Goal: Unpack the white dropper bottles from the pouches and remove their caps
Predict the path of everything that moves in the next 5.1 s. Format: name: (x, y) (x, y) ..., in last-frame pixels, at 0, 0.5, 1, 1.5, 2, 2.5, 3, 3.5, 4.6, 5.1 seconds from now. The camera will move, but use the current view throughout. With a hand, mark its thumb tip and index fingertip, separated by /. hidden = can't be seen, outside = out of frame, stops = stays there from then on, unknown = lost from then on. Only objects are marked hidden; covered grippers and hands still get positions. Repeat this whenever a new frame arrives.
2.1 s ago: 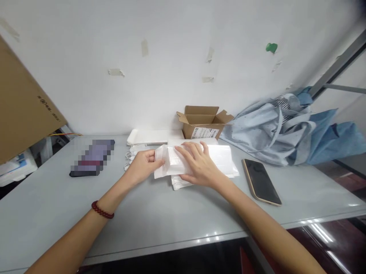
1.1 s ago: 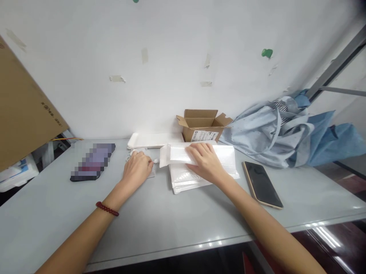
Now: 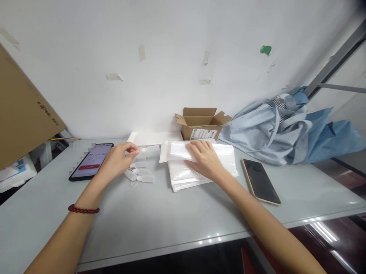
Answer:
white bubble mailer pouch: (197, 152) (197, 153) (195, 155) (195, 155) (195, 154) (195, 155) (195, 156) stops
small white dropper bottle: (141, 151) (157, 155) hidden hidden hidden hidden hidden hidden hidden hidden
small white dropper bottle: (145, 179) (145, 179) (145, 179) (153, 175) (145, 150) (161, 157) hidden hidden hidden hidden
left hand: (139, 152)/(138, 154) (151, 155)/(150, 158) (154, 158)/(153, 160) (155, 180)/(158, 178) (149, 149)/(148, 147) (162, 156)/(165, 154) (161, 161)/(159, 171) (165, 167)/(165, 178) (155, 161)/(163, 160) (136, 157)/(142, 146)
right hand: (187, 159)/(186, 148) (187, 160)/(185, 149) (185, 161)/(184, 151) (185, 161)/(184, 151) (185, 161)/(184, 150) (185, 163)/(183, 152) (185, 164)/(183, 154) stops

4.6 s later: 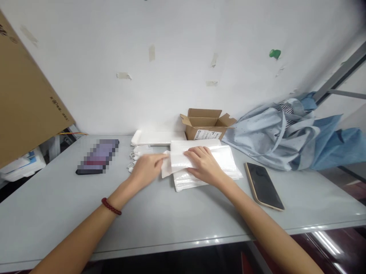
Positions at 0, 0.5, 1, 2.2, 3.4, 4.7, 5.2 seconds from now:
white bubble mailer pouch: (197, 160) (196, 160) (197, 159) (201, 153) (201, 159) (207, 156) (213, 157)
small white dropper bottle: (144, 150) (145, 149) (145, 149) (161, 153) hidden hidden hidden
left hand: (159, 159)/(167, 159) (141, 154)/(147, 144) (140, 155)/(145, 149) (161, 157)/(160, 151) (170, 162)/(174, 163) (175, 154)/(176, 166) (176, 166)/(184, 158)
right hand: (187, 167)/(184, 156) (187, 166)/(185, 155) (187, 167)/(185, 156) (193, 159)/(192, 147) (189, 165)/(184, 156) (188, 163)/(178, 162) (187, 166)/(182, 170)

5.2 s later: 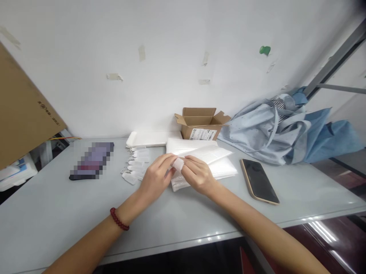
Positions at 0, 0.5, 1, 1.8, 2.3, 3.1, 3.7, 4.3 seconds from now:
white bubble mailer pouch: (201, 157) (194, 144) (195, 142) (192, 139) stops
white bubble mailer pouch: (151, 138) (151, 138) (151, 138) (155, 137) (155, 138) (163, 140) (173, 145) (190, 160)
left hand: (172, 167)/(179, 158) (171, 149)/(166, 158) (172, 143)/(169, 144) (157, 143)/(158, 141) (153, 143)/(155, 144) (157, 152)/(160, 151) (146, 146)/(142, 139) (166, 162)/(167, 153)
right hand: (182, 166)/(178, 170) (187, 152)/(186, 143) (198, 149)/(196, 147) (193, 151)/(193, 151) (192, 151)/(189, 144) (185, 156)/(181, 148) (191, 155)/(181, 147) (177, 177)/(175, 147)

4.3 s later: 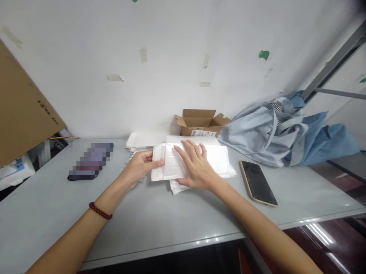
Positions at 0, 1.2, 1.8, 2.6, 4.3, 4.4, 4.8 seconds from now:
small white dropper bottle: hidden (141, 176) (141, 153) (146, 165) hidden hidden hidden
small white dropper bottle: (130, 177) (130, 177) (130, 177) (130, 177) (129, 180) (130, 180) (131, 145)
left hand: (166, 163)/(167, 154) (126, 170)/(125, 170) (132, 152)/(131, 154) (134, 160)/(133, 160) (124, 181)/(127, 177) (126, 184)/(128, 181) (134, 153)/(137, 153)
right hand: (177, 178)/(175, 148) (184, 164)/(183, 148) stops

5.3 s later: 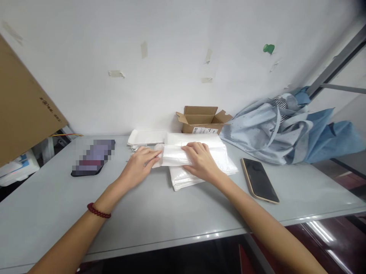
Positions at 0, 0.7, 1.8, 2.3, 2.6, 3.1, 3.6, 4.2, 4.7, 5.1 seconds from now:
white bubble mailer pouch: (191, 156) (193, 158) (184, 167) (185, 166) (188, 159) (196, 156) (196, 150) (199, 158) stops
left hand: (158, 158)/(165, 152) (165, 163)/(169, 162) (169, 171)/(166, 168) (167, 169)/(165, 166) (165, 159)/(164, 166) (158, 152)/(161, 153) (166, 157)/(167, 158) (173, 163)/(173, 164) (129, 149)/(132, 144) (128, 145)/(131, 140)
right hand: (185, 163)/(181, 150) (185, 165)/(180, 152) (176, 175)/(171, 163) (177, 174)/(171, 161) (190, 162)/(175, 155) (185, 159)/(177, 157) (187, 156)/(180, 152) (182, 158)/(181, 157) stops

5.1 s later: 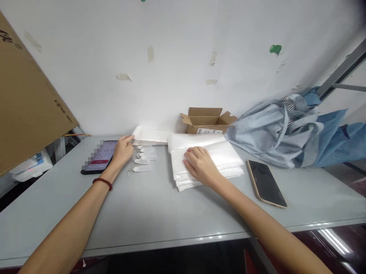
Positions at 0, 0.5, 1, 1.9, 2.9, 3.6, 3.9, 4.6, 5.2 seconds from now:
white bubble mailer pouch: (156, 135) (145, 136) (123, 124) (194, 158) (198, 157) stops
small white dropper bottle: (142, 168) (142, 168) (142, 168) hidden hidden (145, 161) (155, 160) hidden hidden
left hand: (134, 145)/(137, 140) (123, 140)/(117, 138) (102, 138)/(96, 138) (168, 172)/(166, 174) (161, 156)/(156, 166) (138, 167)/(134, 170) (151, 165)/(149, 167) (171, 166)/(176, 172) (142, 155)/(142, 156)
right hand: (185, 160)/(185, 159) (186, 160)/(186, 159) (187, 159)/(185, 152) (178, 176)/(178, 148) (183, 166)/(185, 148) (183, 165)/(186, 148) (182, 167)/(184, 150) (181, 170)/(182, 153) (181, 168)/(184, 151)

